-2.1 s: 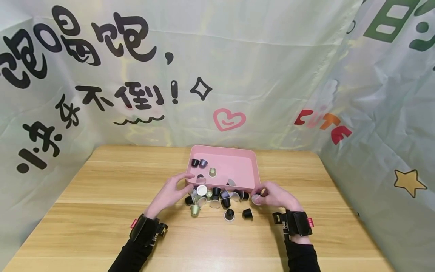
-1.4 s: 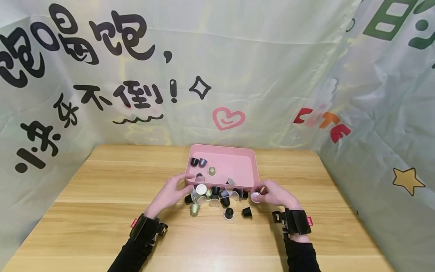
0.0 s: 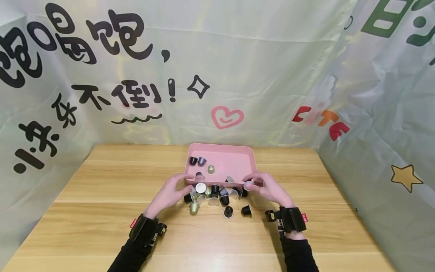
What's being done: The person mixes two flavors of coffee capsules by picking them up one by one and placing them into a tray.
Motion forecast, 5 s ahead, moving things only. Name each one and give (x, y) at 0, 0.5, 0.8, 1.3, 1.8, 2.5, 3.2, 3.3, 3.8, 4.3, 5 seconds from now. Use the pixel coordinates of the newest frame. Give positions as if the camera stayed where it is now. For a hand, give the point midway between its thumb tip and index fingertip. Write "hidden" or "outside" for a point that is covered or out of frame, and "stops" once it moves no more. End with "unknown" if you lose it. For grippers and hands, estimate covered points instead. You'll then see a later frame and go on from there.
left hand: (196, 184) (196, 185) (196, 185) (197, 189) (194, 193) (193, 195) (189, 198) stops
right hand: (248, 186) (249, 176) (254, 173) (253, 174) (252, 175) (251, 175) (250, 176) (250, 176) (250, 176) (248, 178) (246, 180)

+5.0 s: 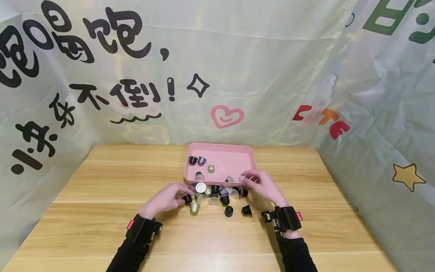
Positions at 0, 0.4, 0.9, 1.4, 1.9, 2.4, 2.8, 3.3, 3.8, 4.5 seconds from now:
black coffee capsule: (188, 199) (188, 199) (189, 199) (187, 199) (185, 199) (183, 192) (184, 184) (190, 173) (193, 167) (193, 167)
left hand: (190, 201) (191, 201) (192, 202) (191, 203) (189, 203) (188, 196) (189, 187) (195, 175) (192, 176) (190, 175)
right hand: (246, 179) (246, 180) (245, 180) (244, 180) (244, 180) (245, 180) (245, 180) (245, 180) (248, 189) (249, 206)

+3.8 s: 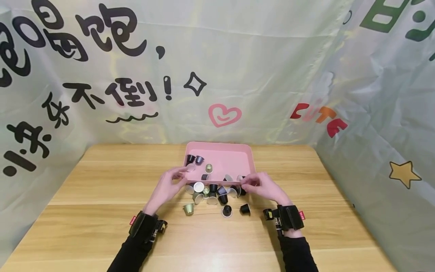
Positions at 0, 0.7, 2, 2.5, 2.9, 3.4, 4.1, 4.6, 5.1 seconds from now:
black coffee capsule: (245, 209) (245, 209) (247, 206) (244, 200) (243, 188) (246, 171) stops
right hand: (246, 188) (248, 205) (249, 210) (247, 204) (244, 190) (248, 172) (249, 167) stops

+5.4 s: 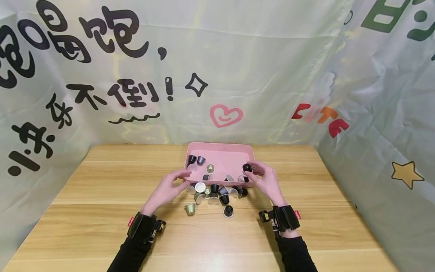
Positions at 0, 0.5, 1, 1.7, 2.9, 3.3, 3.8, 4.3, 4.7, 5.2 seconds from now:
black coffee capsule: (247, 168) (247, 169) (244, 172) (228, 157) stops
gold coffee capsule: (190, 209) (190, 209) (190, 209) (190, 209) (190, 209) (191, 208) (188, 209) (179, 197) (179, 181) (187, 165)
left hand: (193, 179) (194, 183) (195, 184) (195, 184) (198, 203) (196, 210) (191, 214) (187, 206) (191, 188) (198, 169)

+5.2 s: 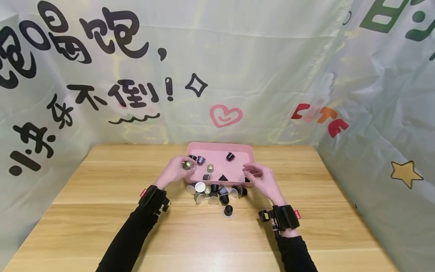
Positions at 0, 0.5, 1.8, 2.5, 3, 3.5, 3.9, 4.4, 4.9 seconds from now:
gold coffee capsule: (187, 165) (201, 172) stops
left hand: (198, 169) (194, 164) (192, 178) stops
right hand: (247, 170) (247, 170) (231, 196) (226, 203) (226, 204) stops

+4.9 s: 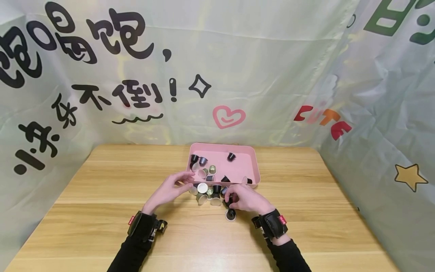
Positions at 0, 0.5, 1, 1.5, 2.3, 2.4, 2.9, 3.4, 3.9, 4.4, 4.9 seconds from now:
black coffee capsule: (228, 202) (228, 202) (228, 202) (228, 199) (226, 198) (226, 198) (230, 187) (238, 178) (242, 177) (236, 179) (236, 179)
left hand: (196, 181) (195, 182) (196, 182) (200, 187) (202, 194) (202, 194) (202, 194) (198, 193) (193, 192) (191, 191) (187, 196)
right hand: (232, 206) (231, 206) (232, 206) (230, 205) (226, 201) (226, 201) (230, 190) (239, 177) (243, 177) (247, 175) (255, 170)

